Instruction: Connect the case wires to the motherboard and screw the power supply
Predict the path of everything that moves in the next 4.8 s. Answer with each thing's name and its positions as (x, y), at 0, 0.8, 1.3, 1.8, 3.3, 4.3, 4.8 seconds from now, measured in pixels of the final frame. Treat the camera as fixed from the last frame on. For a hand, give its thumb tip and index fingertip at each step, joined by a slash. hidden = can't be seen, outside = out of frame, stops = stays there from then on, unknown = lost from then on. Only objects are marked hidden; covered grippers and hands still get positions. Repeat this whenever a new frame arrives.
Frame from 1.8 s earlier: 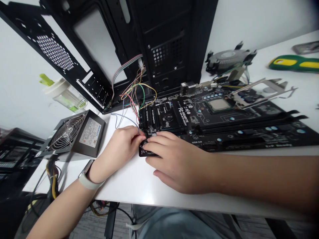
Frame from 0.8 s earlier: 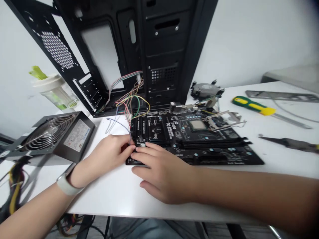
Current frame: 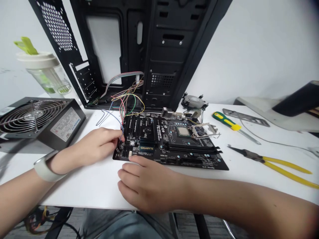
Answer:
blue and white case wire: (113, 116) (115, 114) (115, 114) (115, 114) (115, 114) (120, 115) (116, 115)
left hand: (116, 142)/(122, 146) (116, 138)/(121, 137) (116, 139)/(120, 137) (116, 138)/(119, 136) (118, 139)/(116, 143) stops
right hand: (124, 193)/(129, 190) (126, 177)/(124, 153) (126, 176)/(125, 150) (126, 176)/(125, 153) (125, 177)/(124, 154) (126, 176)/(124, 154) (128, 171)/(130, 152)

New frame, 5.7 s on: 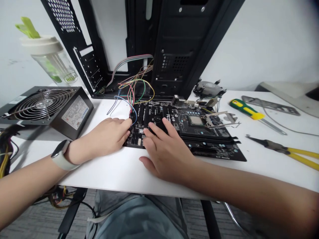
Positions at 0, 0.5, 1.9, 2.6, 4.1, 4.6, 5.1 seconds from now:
blue and white case wire: (128, 103) (126, 103) (124, 101) (124, 103) (122, 102) stops
left hand: (127, 131)/(125, 133) (127, 130)/(124, 134) (128, 129)/(122, 133) (128, 128)/(123, 131) (129, 136)/(124, 130) (126, 145)/(125, 126) (126, 146)/(125, 126)
right hand: (139, 155)/(144, 142) (138, 158)/(142, 141) (171, 124)/(164, 113) (175, 127)/(164, 117) (224, 112)/(241, 131) (222, 114)/(243, 132) (221, 116)/(243, 134)

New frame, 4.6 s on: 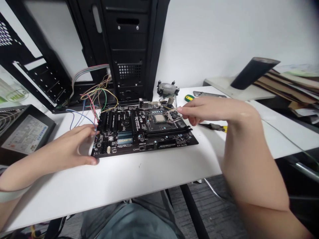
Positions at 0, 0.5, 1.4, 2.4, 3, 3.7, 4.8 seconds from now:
CPU fan cable with white connector: (169, 108) (169, 108) (169, 108) (169, 108) (168, 105) (187, 92) (144, 109)
left hand: (97, 158)/(96, 138) (97, 158)/(95, 138) (97, 158)/(96, 137) (99, 160)/(99, 136) (100, 159)/(99, 136) (90, 161)/(93, 140) (161, 196)/(147, 159)
right hand: (173, 111)/(189, 123) (172, 113)/(190, 124) (173, 116)/(191, 126) (181, 104)/(188, 109) (168, 103)/(167, 106) (183, 77)/(187, 74) (145, 109)/(145, 112)

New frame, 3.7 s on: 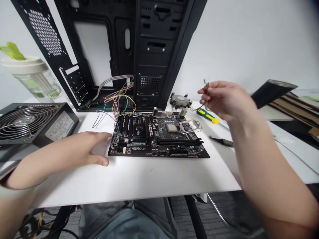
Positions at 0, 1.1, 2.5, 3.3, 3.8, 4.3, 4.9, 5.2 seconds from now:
CPU fan cable with white connector: (201, 106) (156, 116) (156, 116) (155, 117) (155, 119) (165, 111) stops
thin green wire with black connector: (284, 147) (284, 147) (284, 147) (284, 147) (284, 147) (284, 147) (231, 109) (234, 98)
left hand: (108, 158)/(109, 139) (170, 201)/(158, 163) (171, 203)/(159, 163) (170, 199)/(158, 163) stops
right hand: (200, 92)/(204, 90) (159, 116)/(158, 119) (157, 117)/(158, 120) (159, 117)/(158, 119) (159, 117)/(157, 120) (200, 79)/(198, 81) (216, 97)/(219, 98) (212, 83)/(212, 84)

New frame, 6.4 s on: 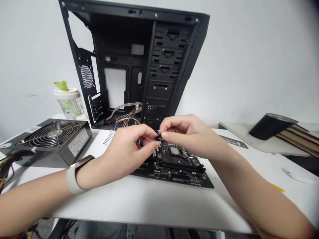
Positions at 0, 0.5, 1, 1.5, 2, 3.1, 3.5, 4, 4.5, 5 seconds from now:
thin green wire with black connector: (160, 136) (161, 138) (162, 137) (166, 136) (162, 137) (159, 137) (158, 133) (157, 132) (154, 133) (154, 133)
left hand: (155, 141)/(155, 143) (155, 138)/(156, 142) (157, 141)/(157, 140) (157, 140)/(155, 142) (156, 141)/(158, 141) (154, 139)/(155, 139) (151, 136)/(153, 136) (151, 135)/(153, 137) (150, 134)/(149, 140) (150, 135)/(149, 141)
right hand: (159, 136)/(163, 140) (164, 135)/(163, 142) (164, 134)/(161, 142) (164, 137)/(160, 135) (163, 132)/(163, 139) (160, 133)/(160, 140) (159, 129)/(160, 137) (156, 128)/(160, 137) (156, 130)/(153, 133) (156, 133)/(156, 138)

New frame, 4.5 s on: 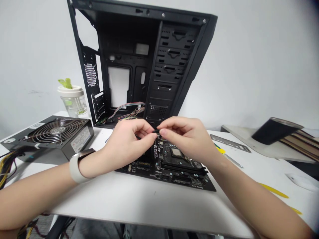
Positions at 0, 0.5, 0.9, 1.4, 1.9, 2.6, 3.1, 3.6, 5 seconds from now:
thin green wire with black connector: (159, 133) (158, 133) (159, 134) (158, 134) (183, 153) (193, 148) (191, 148) stops
left hand: (154, 134)/(153, 140) (154, 135)/(153, 141) (155, 137)/(155, 140) (158, 138)/(155, 143) (163, 161)/(156, 162) (165, 230)/(176, 216) (165, 232)/(176, 217) (165, 229)/(176, 215) (166, 228)/(176, 216)
right hand: (160, 130)/(157, 133) (160, 133)/(159, 139) (160, 133)/(163, 141) (160, 134)/(158, 140) (169, 137)/(173, 145) (165, 167)/(172, 170) (165, 167)/(171, 172) (164, 168)/(171, 175) (162, 168)/(167, 176)

